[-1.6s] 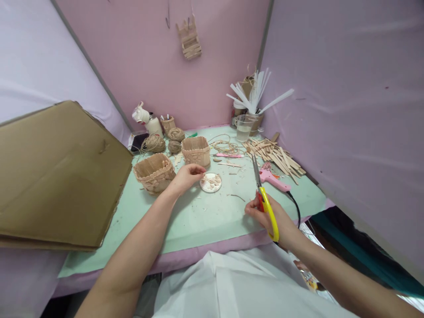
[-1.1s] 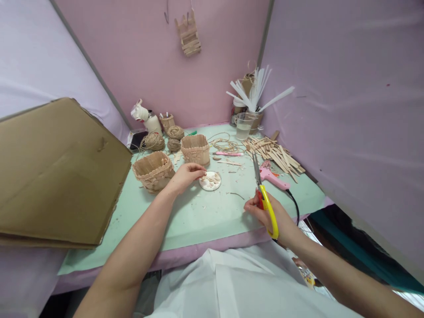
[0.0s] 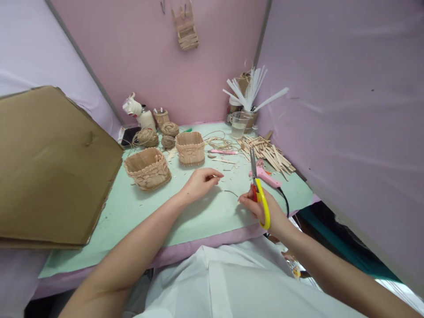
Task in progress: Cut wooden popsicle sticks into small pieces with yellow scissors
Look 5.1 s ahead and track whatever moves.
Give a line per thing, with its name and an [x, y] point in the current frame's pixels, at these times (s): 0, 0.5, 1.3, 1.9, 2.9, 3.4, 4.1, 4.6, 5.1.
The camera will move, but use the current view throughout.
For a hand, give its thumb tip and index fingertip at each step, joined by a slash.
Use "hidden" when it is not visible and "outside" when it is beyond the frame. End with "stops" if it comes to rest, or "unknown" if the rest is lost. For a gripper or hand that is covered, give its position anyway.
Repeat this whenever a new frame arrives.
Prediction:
scissors with yellow and red handles: [256, 183] [255, 180] [244, 202] [247, 207] [250, 210] [252, 217] [273, 196] [267, 192] [276, 192]
small piece of popsicle stick: [221, 178] [234, 195] [227, 190] [231, 195] [238, 197] [241, 205] [248, 211] [249, 209] [249, 203]
left hand: [220, 180]/[225, 178] [237, 198]/[235, 193] [230, 188]/[232, 186] [232, 198]/[234, 195] [238, 195]/[239, 200] [241, 203]/[242, 208] [246, 207]/[249, 214] [247, 207]/[247, 215] [250, 203]/[249, 206]
right hand: [240, 198]/[245, 201] [239, 194]/[247, 194] [239, 218]/[247, 205] [245, 224]/[254, 214] [248, 218]/[257, 229] [249, 227]/[257, 239] [256, 210]/[265, 216] [251, 207]/[260, 208] [252, 201]/[255, 203]

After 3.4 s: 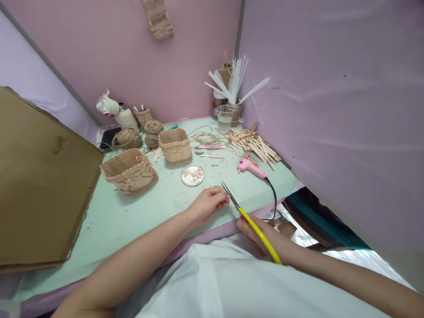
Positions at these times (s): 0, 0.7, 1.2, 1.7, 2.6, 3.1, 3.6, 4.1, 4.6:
scissors with yellow and red handles: [240, 210] [259, 188] [252, 184] [261, 183] [259, 182] [241, 202] [238, 202] [239, 207] [244, 203]
small piece of popsicle stick: [229, 200] [236, 205] [236, 203] [236, 197] [236, 197] [223, 184] [228, 188] [229, 192] [232, 198]
left hand: [228, 197]/[229, 202] [233, 201]/[236, 208] [234, 201]/[234, 209] [236, 197]/[236, 200] [237, 198]/[236, 202] [223, 181]/[221, 185] [229, 189]/[227, 192] [231, 193]/[229, 196] [235, 196]/[233, 199]
right hand: [237, 221]/[245, 231] [242, 203]/[251, 208] [238, 201]/[247, 200] [238, 194]/[242, 196] [237, 194]/[243, 195] [239, 213]/[246, 222] [236, 214]/[242, 224] [233, 222]/[245, 227] [240, 215]/[248, 223]

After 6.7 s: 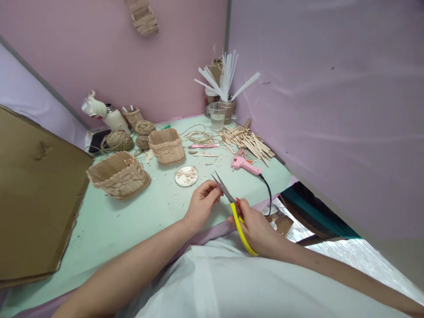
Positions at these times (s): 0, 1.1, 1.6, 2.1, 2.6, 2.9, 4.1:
scissors with yellow and red handles: [233, 202] [257, 188] [234, 198] [234, 199] [234, 201] [233, 200] [220, 180]
small piece of popsicle stick: [220, 188] [233, 200] [219, 188] [217, 188] [219, 191] [221, 190] hidden
left hand: [221, 189]/[223, 190] [234, 199]/[235, 201] [219, 186]/[220, 187] [219, 187]/[221, 187] [220, 191]/[223, 190] [222, 190]/[222, 192] [225, 185]/[227, 186]
right hand: [230, 217]/[238, 216] [236, 199]/[247, 196] [230, 217]/[240, 206] [229, 218]/[239, 204] [233, 213]/[238, 211] [231, 212]/[238, 213] [228, 199]/[223, 184]

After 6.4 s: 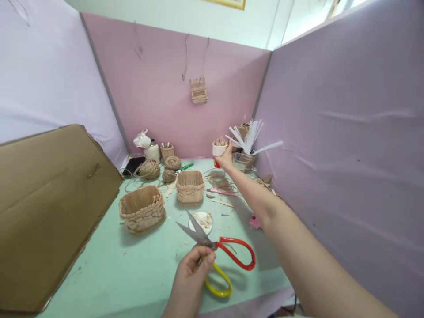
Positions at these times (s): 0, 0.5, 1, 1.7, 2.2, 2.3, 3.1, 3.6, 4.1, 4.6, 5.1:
scissors with yellow and red handles: [211, 246] [207, 241] [203, 236] [221, 235] [246, 239] [243, 239] [239, 279] [240, 282] [244, 290] [257, 306] [273, 276]
small piece of popsicle stick: hidden hidden hidden hidden [227, 259] [227, 262] [218, 266] [219, 267] [222, 275] [235, 285] [246, 286]
right hand: [215, 156]/[231, 140] [215, 146]/[219, 143] [214, 156]/[216, 152] [226, 249]/[229, 238] [232, 260]/[241, 254] [230, 260]/[238, 254] [242, 307]/[248, 284] [243, 310]/[249, 287] [249, 312]/[258, 304] outside/[267, 313] [254, 289]/[255, 279]

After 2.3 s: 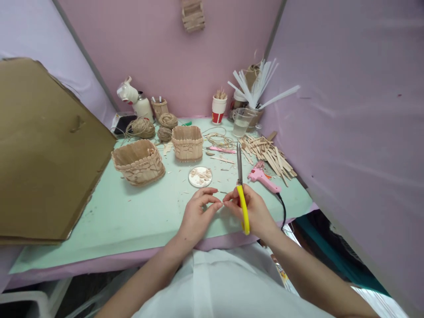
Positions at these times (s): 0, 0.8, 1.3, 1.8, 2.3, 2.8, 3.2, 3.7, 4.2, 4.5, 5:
scissors with yellow and red handles: [240, 185] [233, 217] [234, 219] [238, 225] [248, 234] [266, 212] [265, 213] [242, 218] [240, 221] [240, 222] [242, 224]
small piece of popsicle stick: [223, 204] [214, 207] [215, 208] [218, 213] [230, 220] [239, 221] [240, 220] [220, 207] [220, 211] stops
left hand: [220, 203]/[223, 205] [212, 206]/[213, 205] [215, 209]/[215, 207] [220, 213]/[220, 213] [237, 220]/[238, 221] [241, 220]/[242, 224] [241, 219]/[243, 222] [218, 206]/[220, 206] [220, 212]/[223, 210] stops
right hand: [225, 202]/[234, 198] [235, 235]/[241, 220] [235, 237]/[242, 222] [240, 238]/[249, 233] [249, 245]/[255, 238] [246, 222]/[248, 216] [241, 222]/[248, 216] [243, 234]/[253, 224] [241, 236]/[249, 223] [239, 236]/[250, 226] [241, 238]/[251, 229]

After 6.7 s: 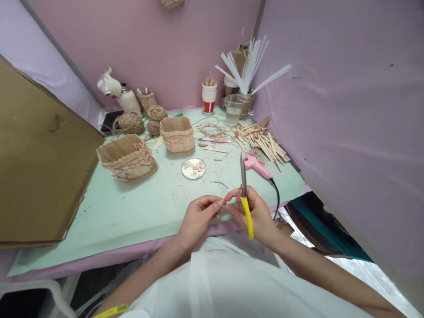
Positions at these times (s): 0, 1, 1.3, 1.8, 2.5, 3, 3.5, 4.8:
scissors with yellow and red handles: [244, 196] [235, 208] [235, 209] [235, 209] [245, 196] [245, 201] [236, 207] [238, 212]
small piece of popsicle stick: [224, 203] [213, 202] [214, 202] [214, 203] [225, 208] [224, 206] [216, 201] [216, 204]
left hand: [224, 201]/[225, 202] [212, 206]/[217, 203] [212, 206]/[217, 203] [213, 206]/[218, 203] [225, 207]/[225, 212] [225, 206]/[226, 208] [215, 203]/[216, 201] [217, 206]/[219, 205]
right hand: [228, 207]/[237, 202] [239, 215]/[246, 210] [237, 217]/[245, 210] [238, 218]/[247, 211] [231, 209]/[237, 207] [227, 208]/[235, 205] [236, 220]/[245, 211] [239, 220]/[249, 219]

